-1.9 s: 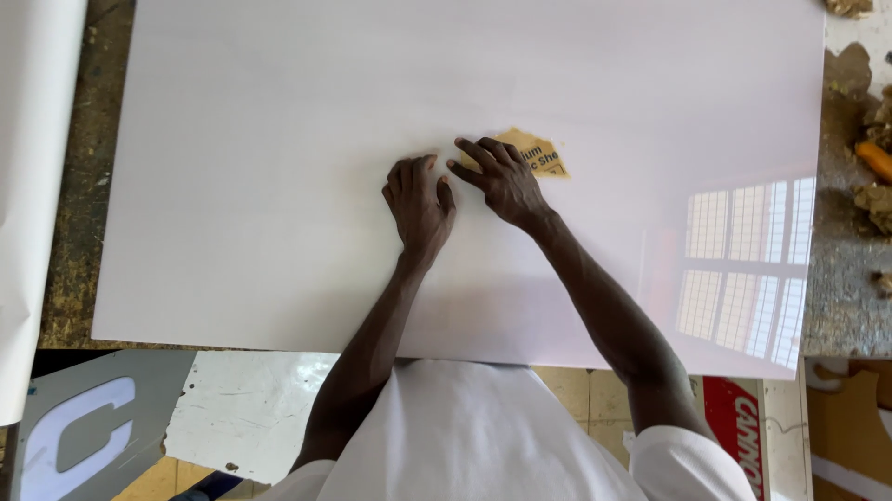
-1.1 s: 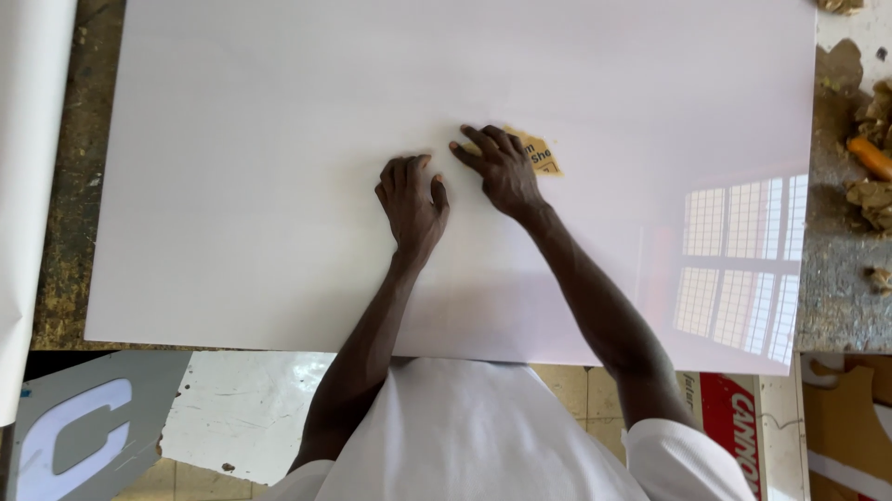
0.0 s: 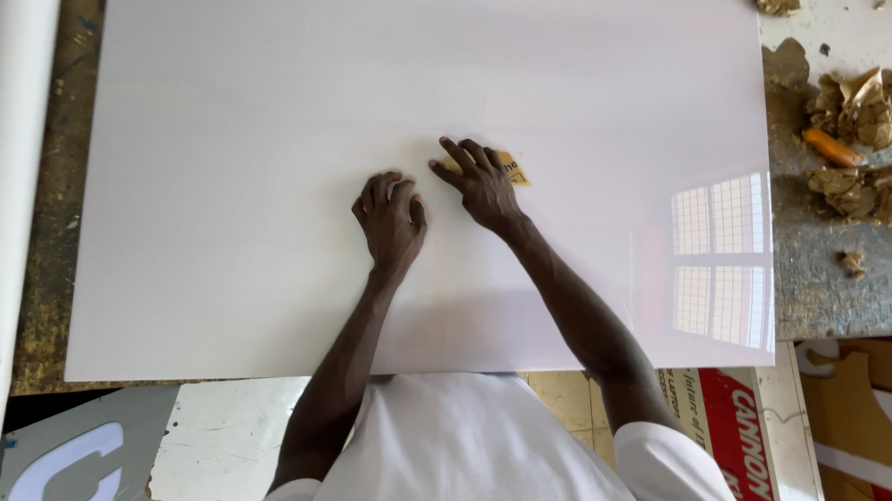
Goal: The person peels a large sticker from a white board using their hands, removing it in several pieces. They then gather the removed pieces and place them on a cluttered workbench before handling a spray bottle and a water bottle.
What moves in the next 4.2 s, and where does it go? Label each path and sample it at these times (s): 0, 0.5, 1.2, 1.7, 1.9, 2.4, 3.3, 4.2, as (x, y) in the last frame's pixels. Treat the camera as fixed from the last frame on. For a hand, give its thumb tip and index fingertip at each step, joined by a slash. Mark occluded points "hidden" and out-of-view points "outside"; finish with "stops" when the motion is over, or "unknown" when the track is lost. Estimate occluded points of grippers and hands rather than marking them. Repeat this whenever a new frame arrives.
tan printed sticker: (491, 167) (470, 162) (486, 164) (497, 166) (504, 167) (510, 146) (428, 112) (440, 115)
left hand: (415, 197)/(413, 187) (415, 199)/(413, 188) (450, 178)/(465, 179) (470, 166)/(464, 172) (497, 149)/(489, 152) (496, 105)/(499, 110) (403, 124)/(407, 120) (409, 123)/(414, 122)
right hand: (463, 173)/(436, 168) (497, 174)/(472, 168) (523, 180)/(506, 169) (531, 167)/(524, 150) (541, 165)/(537, 151) (555, 168)/(549, 155) (529, 176)/(507, 149) (539, 209)/(514, 195)

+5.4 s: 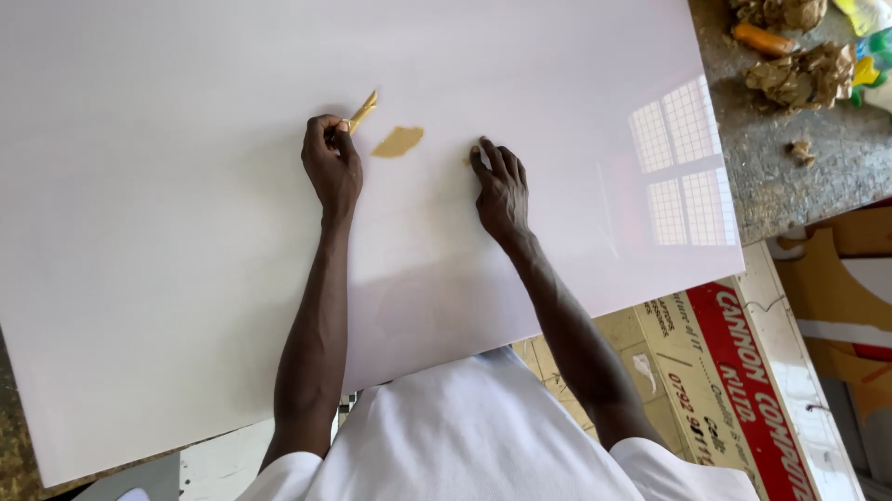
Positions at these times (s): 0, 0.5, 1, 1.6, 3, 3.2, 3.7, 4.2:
tan printed sticker: (362, 111) (361, 109) (362, 110) (363, 112) (367, 111) (365, 111) (494, 187) (608, 192)
left hand: (336, 125)/(339, 123) (336, 124)/(339, 121) (334, 126)/(339, 123) (338, 129)/(345, 131) (341, 128)/(347, 129) (339, 125)/(343, 124) (480, 188)/(483, 190) (601, 192)/(605, 186)
right hand: (490, 172)/(471, 154) (477, 197)/(452, 179) (463, 186)/(462, 162) (473, 179)/(464, 182) (471, 185)/(467, 187) (497, 164)/(490, 173) (504, 179)/(500, 184) (608, 193)/(604, 181)

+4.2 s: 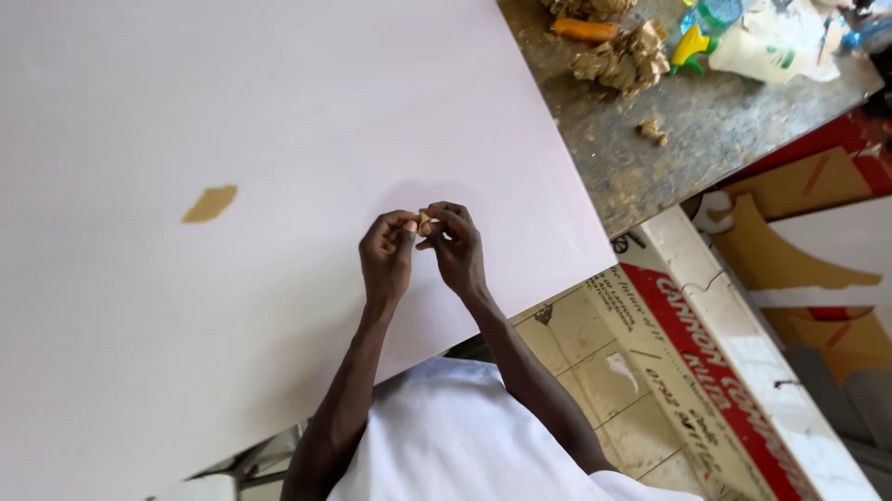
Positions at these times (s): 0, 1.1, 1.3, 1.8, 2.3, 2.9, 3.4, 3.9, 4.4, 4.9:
left hand: (413, 225)/(415, 217) (231, 218)/(207, 201) (177, 222)/(152, 211) (180, 220)/(154, 207) (184, 221)/(159, 208) (186, 222)/(157, 209) (183, 222)/(157, 208) stops
right hand: (425, 224)/(423, 211) (300, 199)/(277, 177) (280, 217)/(244, 201) (278, 211)/(243, 187) (274, 208)/(240, 196) (275, 201)/(238, 184) (275, 191)/(240, 180) (268, 204)/(235, 187) (282, 214)/(255, 193) (272, 199)/(231, 178)

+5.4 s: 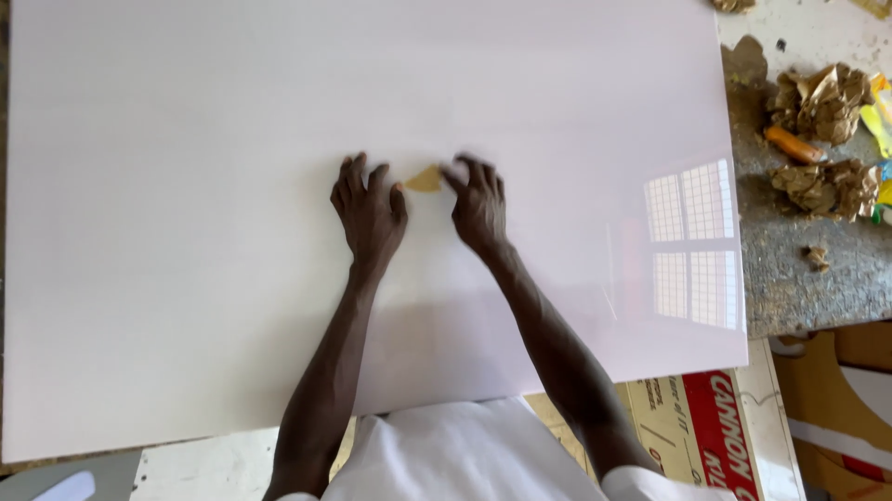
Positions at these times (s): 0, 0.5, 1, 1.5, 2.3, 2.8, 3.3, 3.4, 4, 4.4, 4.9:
right hand: (467, 193)/(443, 171) (461, 191)/(434, 181) (466, 203)/(435, 180) (461, 187)/(435, 164) (454, 198)/(425, 176) (452, 201)/(421, 182) (447, 197)/(419, 186) (444, 195)/(417, 186) (447, 194)/(414, 190) (444, 188)/(417, 183) (446, 188)/(426, 190)

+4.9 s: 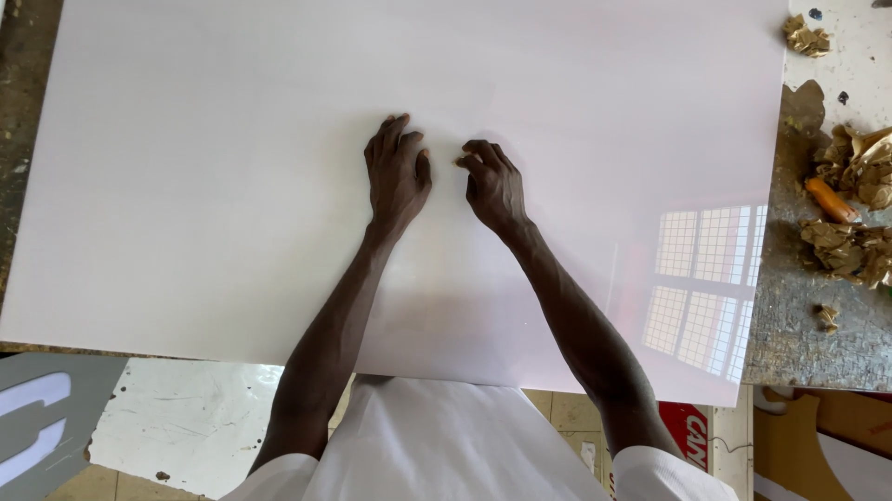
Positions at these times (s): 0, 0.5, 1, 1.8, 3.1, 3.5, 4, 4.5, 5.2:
plain tan sticker scrap: (463, 154) (461, 157) (463, 168) (503, 190) hidden hidden hidden hidden hidden
crumpled brown paper wad: (849, 250) (849, 250) (849, 250) (849, 250) (849, 250) (849, 250) (849, 250) (856, 240) (857, 162)
left hand: (423, 149)/(421, 139) (424, 148)/(421, 138) (424, 150)/(421, 140) (460, 191)/(457, 174) (633, 443)/(614, 427) (689, 396)/(683, 390) (769, 346)/(740, 333) (772, 330)/(763, 319) (842, 258)/(831, 261)
right hand: (478, 166)/(458, 164) (480, 178)/(458, 163) (474, 168)/(467, 168) (503, 189)/(496, 178) (632, 440)/(623, 433) (737, 416)/(728, 406) (837, 360)/(818, 343) (842, 255)/outside (862, 176)/outside

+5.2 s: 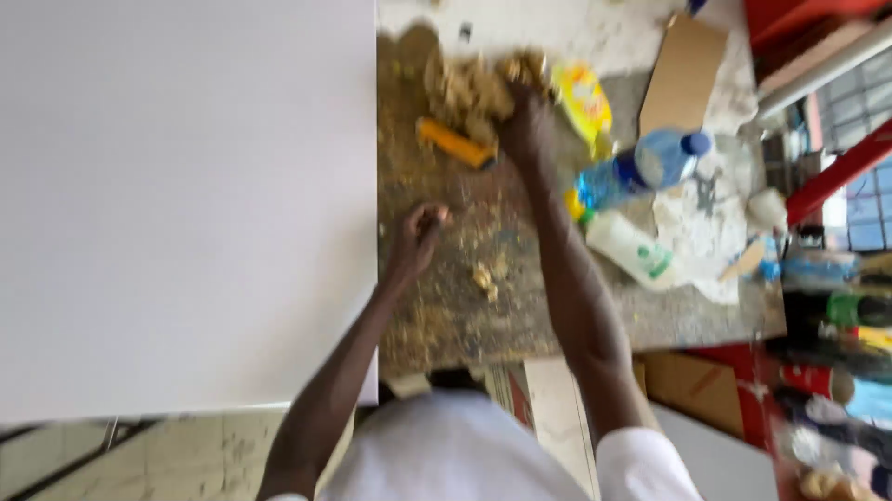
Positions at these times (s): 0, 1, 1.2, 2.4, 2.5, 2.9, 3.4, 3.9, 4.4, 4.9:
crumpled brown paper wad: (488, 100) (500, 243) (496, 180) outside outside outside outside outside hidden hidden
large crumpled brown paper wad: (467, 90) (481, 231) (484, 165) outside outside outside outside outside hidden hidden
white spray bottle with yellow-green trigger: (626, 245) (626, 245) (626, 245) (626, 245) (626, 245) (626, 245) (626, 245) (626, 245) (545, 315) (498, 254)
left hand: (442, 214)/(450, 219) (384, 191)/(387, 187) (384, 108)/(390, 101) (413, 81)/(382, 55) (414, 86)/(385, 62) (412, 82)/(384, 59) (393, 63)/(383, 55) (549, 259)/(549, 218) (523, 278)/(563, 235) (499, 230)/(476, 213)
right hand: (491, 115)/(503, 72) (513, 275)/(518, 236) (491, 206)/(513, 174) outside outside (592, 33)/(591, 34) (463, 179)/(460, 149) (538, 234)/(557, 209) (542, 307)/(513, 286) (473, 278)/(518, 244)

